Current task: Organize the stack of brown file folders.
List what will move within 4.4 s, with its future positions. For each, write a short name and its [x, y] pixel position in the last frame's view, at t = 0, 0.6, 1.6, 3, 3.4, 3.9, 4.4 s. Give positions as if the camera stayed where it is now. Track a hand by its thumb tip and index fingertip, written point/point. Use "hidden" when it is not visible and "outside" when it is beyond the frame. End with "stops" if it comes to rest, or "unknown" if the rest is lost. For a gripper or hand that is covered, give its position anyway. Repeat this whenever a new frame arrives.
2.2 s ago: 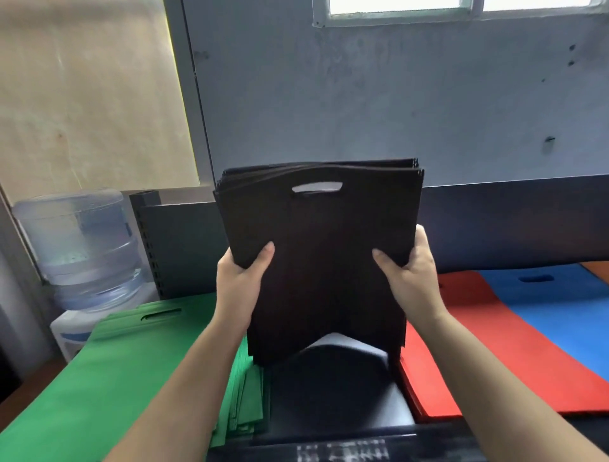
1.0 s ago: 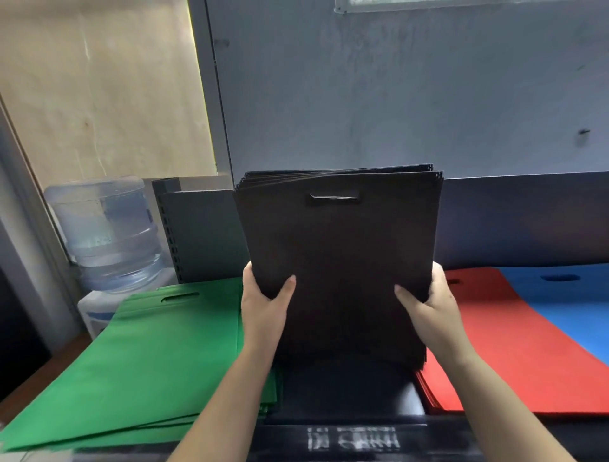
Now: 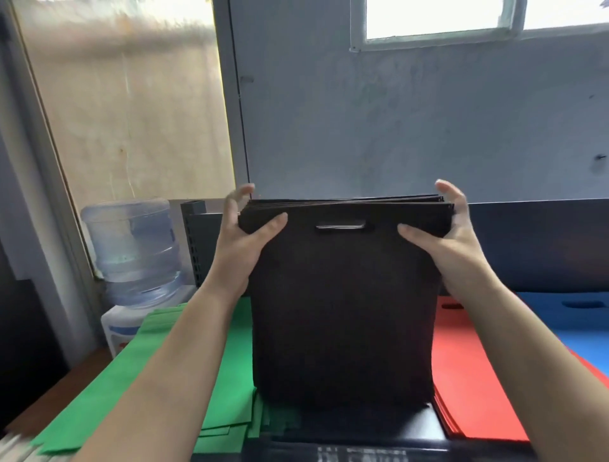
stack of dark brown bags with cut-out handles: [344, 305] [348, 308] [351, 311] [354, 275] [350, 289] [349, 275] [348, 285]
left hand: [286, 217]/[262, 188] [270, 191]/[283, 194] [256, 202]/[277, 202] [305, 282]/[297, 277] [304, 299]/[296, 288] [302, 303]/[295, 288] [297, 308]/[292, 292]
right hand: [399, 226]/[431, 184] [433, 181]/[427, 203] [434, 201]/[420, 205] [398, 280]/[406, 256] [398, 297]/[401, 274] [400, 294]/[402, 274] [398, 306]/[400, 285]

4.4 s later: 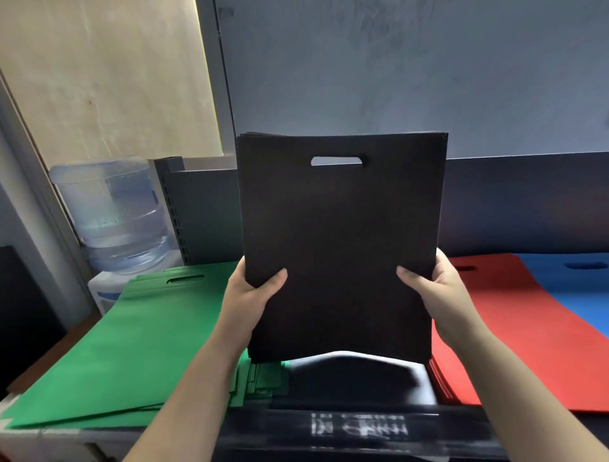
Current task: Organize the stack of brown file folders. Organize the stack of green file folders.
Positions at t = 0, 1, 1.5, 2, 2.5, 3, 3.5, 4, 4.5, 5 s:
stack of dark brown bags with cut-out handles: [341, 248] [336, 325] stops
stack of green bags with cut-out handles: [152, 343] [152, 343] [152, 343] [152, 343] [141, 340] [134, 337] [157, 327] [148, 331] [168, 319] [123, 332]
left hand: [284, 273]/[279, 255] [289, 314]/[275, 310] [281, 308]/[262, 288] [175, 368]/[172, 343] [72, 372]/[71, 365] [67, 323]/[88, 324] [87, 342]/[113, 345] [79, 333]/[105, 343] [77, 320]/[103, 333] [47, 316]/[92, 333]
right hand: [395, 269]/[398, 247] [383, 321]/[392, 300] [365, 326]/[374, 293] [192, 400]/[207, 359] [49, 431]/[87, 380] [81, 404]/[122, 341] [123, 359]/[139, 345] [94, 380]/[133, 349] [152, 349]/[164, 343] [75, 380]/[103, 354]

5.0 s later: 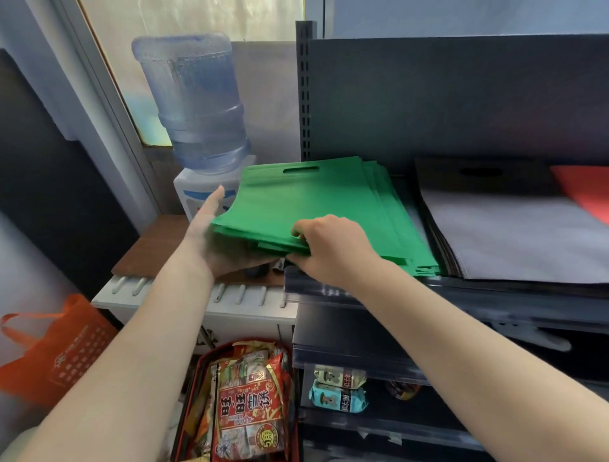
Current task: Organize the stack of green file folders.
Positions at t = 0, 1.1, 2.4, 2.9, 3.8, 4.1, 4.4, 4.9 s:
stack of green bags with cut-out handles: [314, 210] [334, 191] [367, 104] [370, 94] [366, 110] [366, 118] [367, 110] [367, 122]
left hand: [234, 189]/[275, 210] [277, 212]/[271, 185] [306, 45]/[281, 30] [308, 42]/[289, 34] [296, 60]/[281, 46] [307, 96]/[286, 80] [304, 90]/[290, 70] [304, 119]/[295, 107]
right hand: [284, 248]/[294, 229] [374, 199]/[403, 193] [429, 53]/[450, 28] [427, 58]/[449, 33] [429, 85]/[455, 41] [413, 119]/[440, 83] [418, 120]/[441, 91] [413, 152]/[431, 128]

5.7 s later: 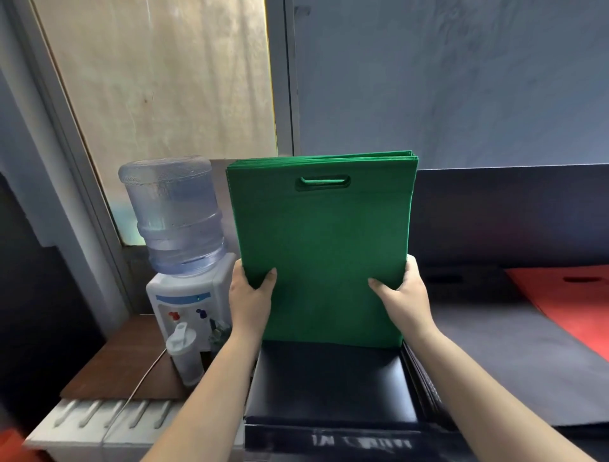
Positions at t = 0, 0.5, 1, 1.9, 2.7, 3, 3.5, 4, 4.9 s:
stack of dark brown bags with cut-out handles: [495, 338] [495, 338] [495, 338] [495, 338] [495, 338] [495, 338] [499, 347] [508, 344] [508, 347]
stack of green bags with cut-out handles: [326, 251] [326, 252] [321, 265] [323, 339] [318, 338] [323, 342] stops
left hand: [272, 268]/[258, 257] [273, 281]/[255, 266] [261, 284]/[250, 266] [273, 335]/[261, 340] [268, 335]/[259, 335] [302, 315]/[290, 291] [505, 435]/[467, 368] [466, 420]/[437, 371] outside
right hand: [369, 280]/[384, 257] [370, 286]/[385, 261] [374, 289]/[382, 271] [368, 340]/[385, 318] [365, 341]/[386, 320] [405, 344]/[415, 325] [570, 389]/[575, 368] [602, 410]/[571, 381] outside

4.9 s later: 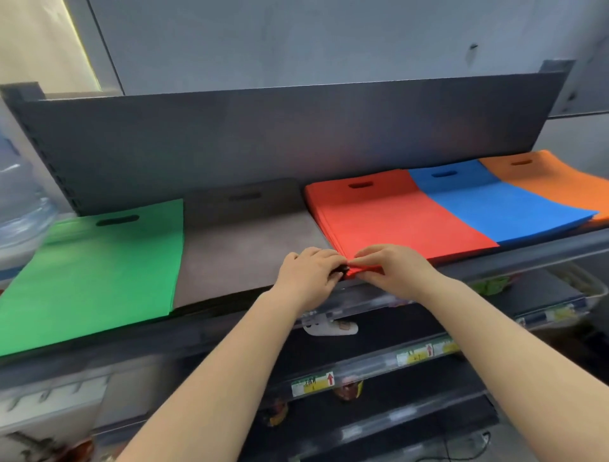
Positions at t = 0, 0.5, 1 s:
left hand: [341, 267]/[350, 254] [345, 269]/[345, 265] [361, 265]/[355, 254]
right hand: [354, 272]/[343, 261] [353, 267]/[343, 255] [373, 258]/[363, 244]

